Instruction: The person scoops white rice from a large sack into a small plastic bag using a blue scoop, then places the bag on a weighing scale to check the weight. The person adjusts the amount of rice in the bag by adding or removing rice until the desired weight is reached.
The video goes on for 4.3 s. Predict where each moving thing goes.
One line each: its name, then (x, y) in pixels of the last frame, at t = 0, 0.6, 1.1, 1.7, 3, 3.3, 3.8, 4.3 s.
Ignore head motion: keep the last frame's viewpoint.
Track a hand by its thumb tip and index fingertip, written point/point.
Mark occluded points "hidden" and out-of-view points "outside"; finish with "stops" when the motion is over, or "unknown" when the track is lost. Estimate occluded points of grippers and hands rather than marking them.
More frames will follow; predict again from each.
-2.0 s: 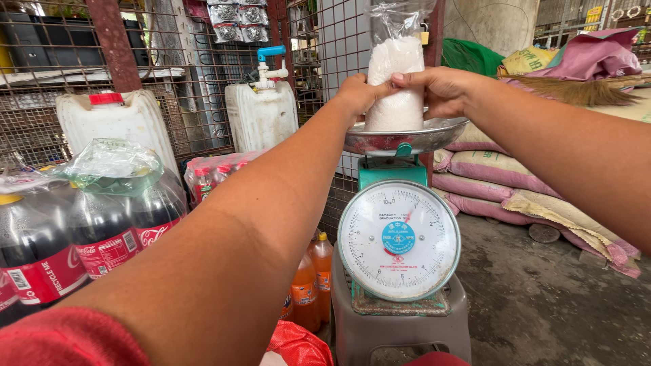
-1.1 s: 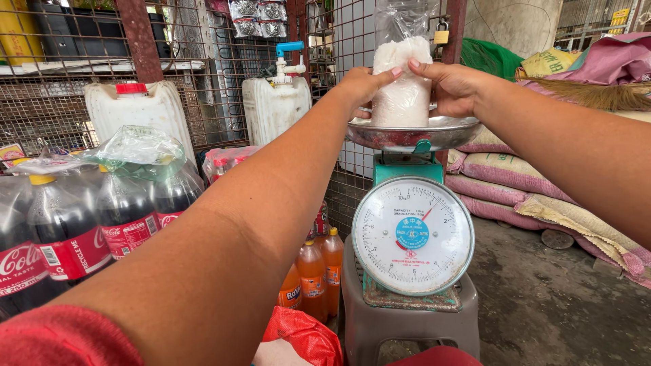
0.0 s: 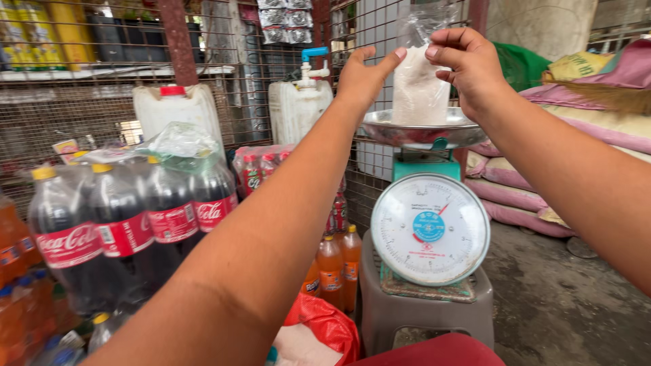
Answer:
blue plastic scoop: (272, 355) (272, 355) (272, 355) (262, 362) (269, 331) (264, 334) (282, 221) (342, 97)
left hand: (402, 53)/(370, 51) (322, 150)/(311, 145) (286, 246)/(286, 246) (256, 345)/(250, 341) (255, 364)/(256, 355) (249, 345)/(249, 338) (256, 233)/(265, 231) (296, 91)/(309, 98)
right hand: (434, 52)/(437, 40) (332, 161)/(329, 151) (294, 259)/(291, 252) (294, 362)/(292, 357) (313, 365)/(310, 357) (308, 333)/(303, 324) (314, 234)/(306, 224) (378, 96)/(369, 86)

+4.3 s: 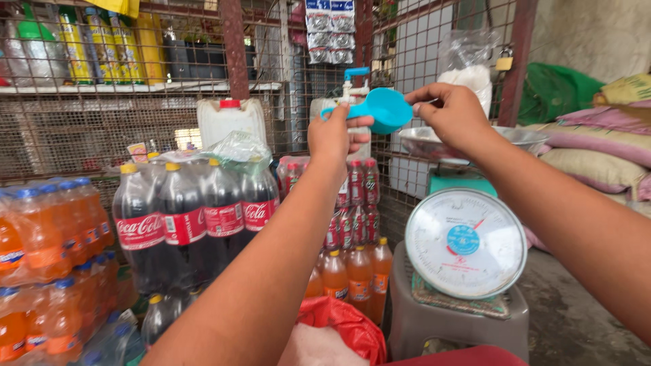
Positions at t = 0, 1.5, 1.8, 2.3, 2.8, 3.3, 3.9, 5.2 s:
clear plastic bag of white rice: (467, 81) (465, 101) (462, 102) (467, 102) (467, 103) (468, 101) (466, 103) (471, 98)
blue plastic scoop: (384, 110) (483, 34) (475, 43) (476, 48) (469, 50) (461, 55) (464, 53) (431, 47)
left hand: (343, 105)/(353, 110) (480, 19)/(476, 24) (471, 33)/(468, 32) (469, 26)/(464, 37) (452, 32)/(459, 38) (432, 30)/(440, 33) (429, 29)/(434, 35) (392, 25)/(398, 30)
right hand: (416, 109)/(408, 101) (494, 36)/(504, 30) (502, 68)/(503, 57) (472, 87)/(482, 85) (477, 83)/(481, 79) (485, 58)/(489, 47) (485, 63)/(488, 54) (477, 45)/(482, 26)

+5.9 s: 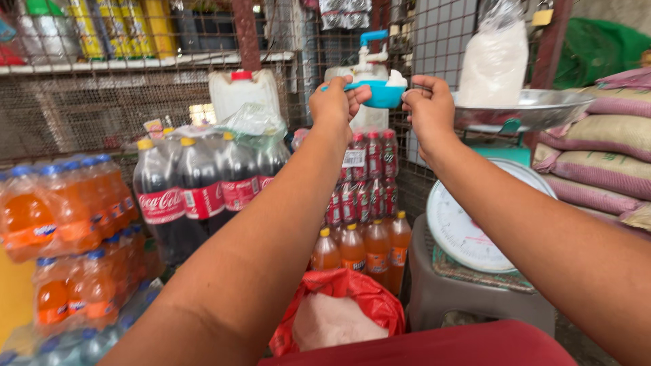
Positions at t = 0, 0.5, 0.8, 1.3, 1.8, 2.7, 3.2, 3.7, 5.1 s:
blue plastic scoop: (380, 94) (344, 184) (335, 226) (326, 291) (335, 299) (332, 237) (365, 139) (410, 48) (449, 0)
left hand: (341, 80)/(348, 78) (305, 178)/(316, 174) (304, 223)/(313, 219) (312, 279)/(317, 281) (337, 316)/(344, 309) (297, 224)/(309, 228) (327, 123)/(341, 125) (373, 27)/(389, 29) outside
right hand: (407, 95)/(415, 80) (389, 166)/(382, 174) (378, 205)/(372, 216) (370, 262)/(368, 287) (372, 270)/(370, 297) (368, 223)/(361, 233) (389, 133)/(386, 129) (431, 47)/(426, 32) outside

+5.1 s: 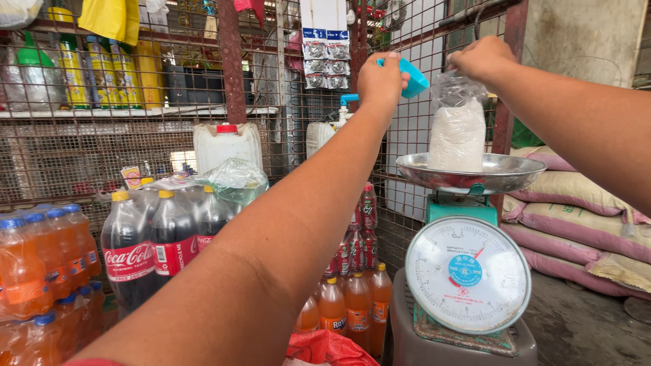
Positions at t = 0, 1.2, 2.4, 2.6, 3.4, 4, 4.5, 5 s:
blue plastic scoop: (411, 79) (469, 94) (461, 99) (460, 100) (476, 96) (472, 95) (459, 100) (457, 95)
left hand: (395, 53)/(397, 57) (473, 74)/(469, 71) (438, 70)/(446, 74) (437, 68)/(443, 73) (481, 74)/(475, 77) (459, 70)/(468, 77) (427, 75)/(435, 78) (427, 68)/(436, 72)
right hand: (452, 61)/(458, 69) (504, 67)/(503, 68) (486, 102)/(487, 94) (487, 103)/(489, 93) (476, 128)/(481, 125) (486, 117)/(487, 110) (502, 94)/(496, 79) (492, 99)/(492, 86)

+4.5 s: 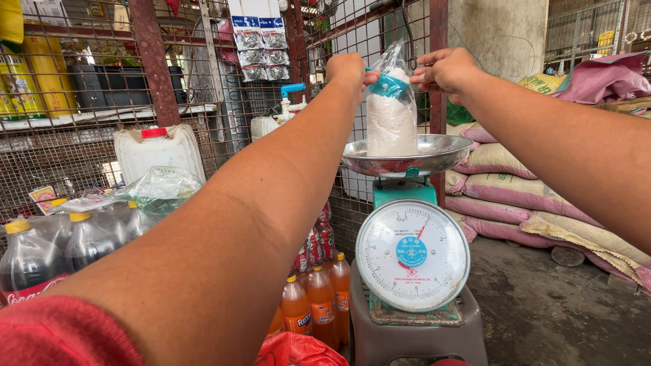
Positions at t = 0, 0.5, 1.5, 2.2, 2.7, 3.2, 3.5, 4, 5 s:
blue plastic scoop: (388, 84) (384, 80) (382, 78) (382, 77) (377, 71) (380, 66) (376, 72) (376, 74) (370, 69)
left hand: (354, 60)/(363, 64) (353, 53)/(362, 57) (357, 51)/(365, 60) (354, 50)/(363, 58) (347, 45)/(355, 52) (352, 43)/(361, 51) (352, 48)/(362, 56) (354, 48)/(361, 53) (337, 45)/(346, 47)
right hand: (425, 77)/(419, 62) (417, 82)/(417, 69) (414, 83)/(413, 75) (414, 85)/(414, 76) (414, 80)/(415, 68) (413, 81)/(413, 70) (415, 84)/(414, 73) (411, 84)/(406, 67) (428, 87)/(411, 67)

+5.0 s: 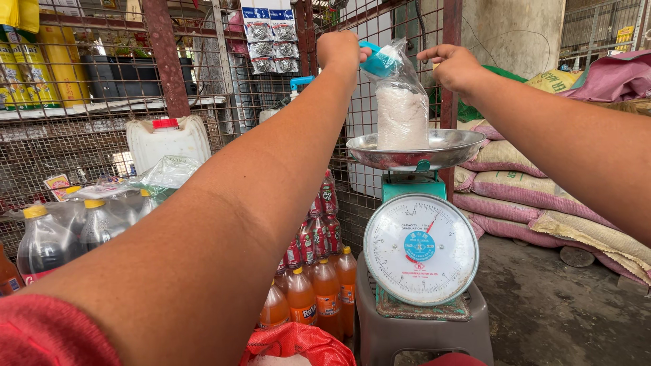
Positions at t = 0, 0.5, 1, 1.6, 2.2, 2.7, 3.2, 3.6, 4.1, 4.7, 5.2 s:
clear plastic bag of white rice: (402, 111) (400, 110) (390, 130) stops
blue plastic scoop: (379, 62) (345, 61) (302, 130) (271, 267) (257, 363) outside outside outside outside outside hidden
left hand: (347, 38)/(355, 39) (300, 55)/(309, 46) (256, 125)/(269, 121) (229, 261)/(244, 257) (234, 355)/(246, 355) outside outside outside (275, 358)/(254, 338) (316, 201)/(299, 188) (365, 117)/(344, 104)
right hand: (438, 81)/(421, 60) (402, 66)/(393, 50) (333, 129)/(327, 118) (300, 240)/(294, 232) (306, 340)/(300, 334) outside outside outside/(300, 365) (307, 363)/(296, 341) (326, 216)/(319, 200) (396, 119)/(389, 98)

